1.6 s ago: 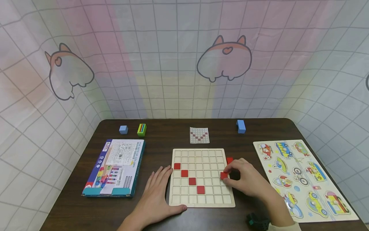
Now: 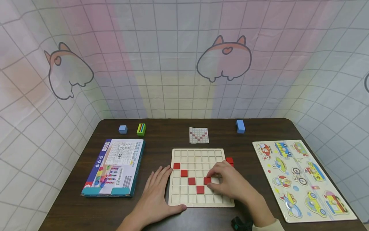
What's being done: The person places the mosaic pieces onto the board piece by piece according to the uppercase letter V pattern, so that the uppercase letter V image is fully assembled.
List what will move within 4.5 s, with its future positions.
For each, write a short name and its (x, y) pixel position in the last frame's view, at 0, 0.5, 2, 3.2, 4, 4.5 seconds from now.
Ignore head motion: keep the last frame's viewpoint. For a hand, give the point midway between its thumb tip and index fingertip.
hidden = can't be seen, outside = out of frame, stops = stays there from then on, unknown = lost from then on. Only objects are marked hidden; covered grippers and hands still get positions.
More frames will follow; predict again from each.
right hand: (206, 180) (207, 179) (226, 158) stops

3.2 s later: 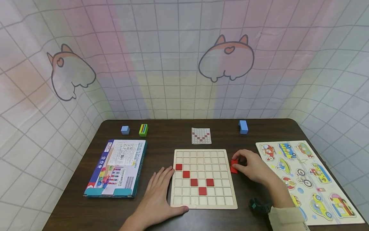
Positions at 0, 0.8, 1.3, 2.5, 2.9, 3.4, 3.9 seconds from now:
red square mosaic tile: (234, 162) (235, 163) (233, 162) (218, 171) (216, 174) stops
right hand: (230, 161) (232, 161) (230, 159) (216, 168) (215, 170) stops

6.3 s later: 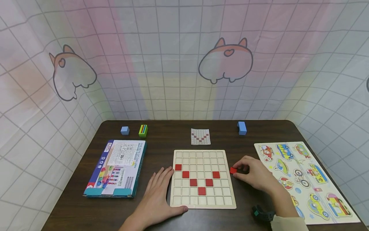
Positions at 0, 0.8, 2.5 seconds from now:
red square mosaic tile: (234, 171) (236, 166) (223, 166)
right hand: (231, 168) (233, 164) (221, 165)

